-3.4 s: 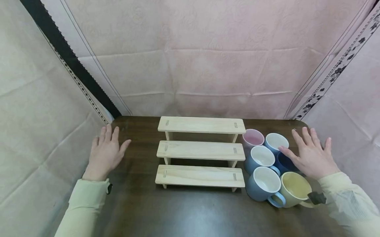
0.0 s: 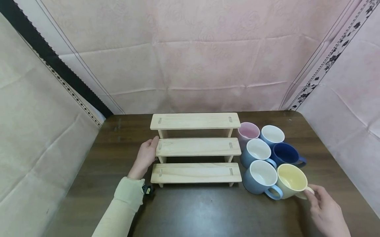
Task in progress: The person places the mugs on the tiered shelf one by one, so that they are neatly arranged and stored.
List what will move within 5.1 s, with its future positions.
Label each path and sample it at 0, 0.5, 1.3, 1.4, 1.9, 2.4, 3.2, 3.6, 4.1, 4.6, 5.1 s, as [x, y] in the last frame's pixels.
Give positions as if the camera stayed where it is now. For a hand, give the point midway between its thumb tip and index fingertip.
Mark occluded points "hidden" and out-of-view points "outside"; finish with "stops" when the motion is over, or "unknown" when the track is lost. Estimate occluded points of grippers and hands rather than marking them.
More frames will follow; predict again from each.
yellow mug: [290, 181] [291, 182] [296, 184] [298, 184] [308, 175] [296, 160] [263, 138] [251, 128] [234, 119] [219, 113] [205, 111]
right hand: [305, 189] [304, 192] [314, 193] [317, 193] [330, 184] [318, 165] [281, 141] [268, 131] [250, 121] [234, 115] [219, 112]

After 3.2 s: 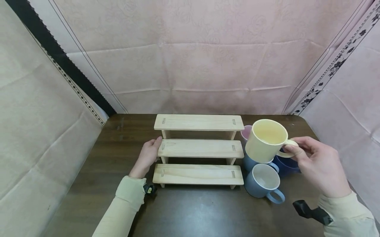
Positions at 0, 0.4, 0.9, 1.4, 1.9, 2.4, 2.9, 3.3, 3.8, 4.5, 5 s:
yellow mug: [267, 141] [255, 131] [239, 121] [224, 115] [210, 113] [199, 111] [193, 111] [189, 110] [187, 109] stops
right hand: [285, 144] [271, 134] [254, 124] [238, 117] [224, 114] [212, 112] [205, 111] [202, 110] [199, 111] [198, 113] [205, 119]

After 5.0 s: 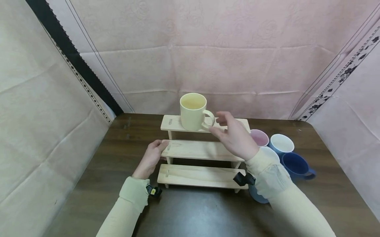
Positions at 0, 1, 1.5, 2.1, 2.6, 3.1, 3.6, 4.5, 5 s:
light blue mug with white interior: [256, 193] [256, 193] [256, 193] [256, 193] [270, 185] [269, 185] [270, 190] [280, 183] [272, 168]
right hand: [211, 121] [278, 165] [287, 183] [284, 191] [280, 197] [279, 199] [283, 200] [296, 192] [292, 175]

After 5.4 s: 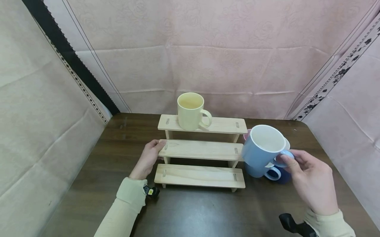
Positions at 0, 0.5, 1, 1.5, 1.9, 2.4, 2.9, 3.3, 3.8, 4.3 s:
light blue mug with white interior: [264, 146] [253, 128] [243, 118] [234, 113] [227, 113] [224, 112] stops
right hand: [281, 153] [266, 134] [255, 122] [245, 116] [239, 115] [236, 115] [234, 115] [235, 117] [254, 133] [283, 159]

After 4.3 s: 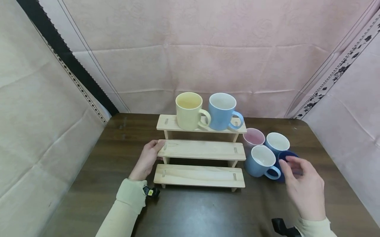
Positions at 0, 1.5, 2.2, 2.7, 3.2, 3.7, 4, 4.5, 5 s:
light blue mug with white interior: [260, 161] [260, 161] [260, 162] [258, 164] [259, 164] [259, 164] [261, 164] [268, 163] [270, 157]
right hand: [283, 159] [285, 175] [276, 173] [274, 173] [271, 172] [271, 172] [274, 172] [280, 170] [287, 165]

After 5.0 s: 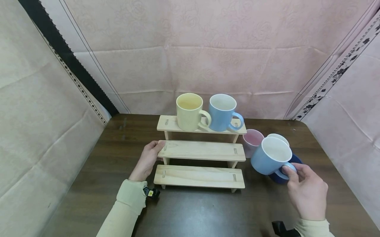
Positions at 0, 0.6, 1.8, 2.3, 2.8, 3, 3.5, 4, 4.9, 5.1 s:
light blue mug with white interior: [271, 155] [254, 152] [193, 146] [189, 145] stops
right hand: [286, 166] [268, 160] [206, 150] [201, 149] [199, 147] [197, 149] [199, 149] [238, 150] [310, 165] [305, 166]

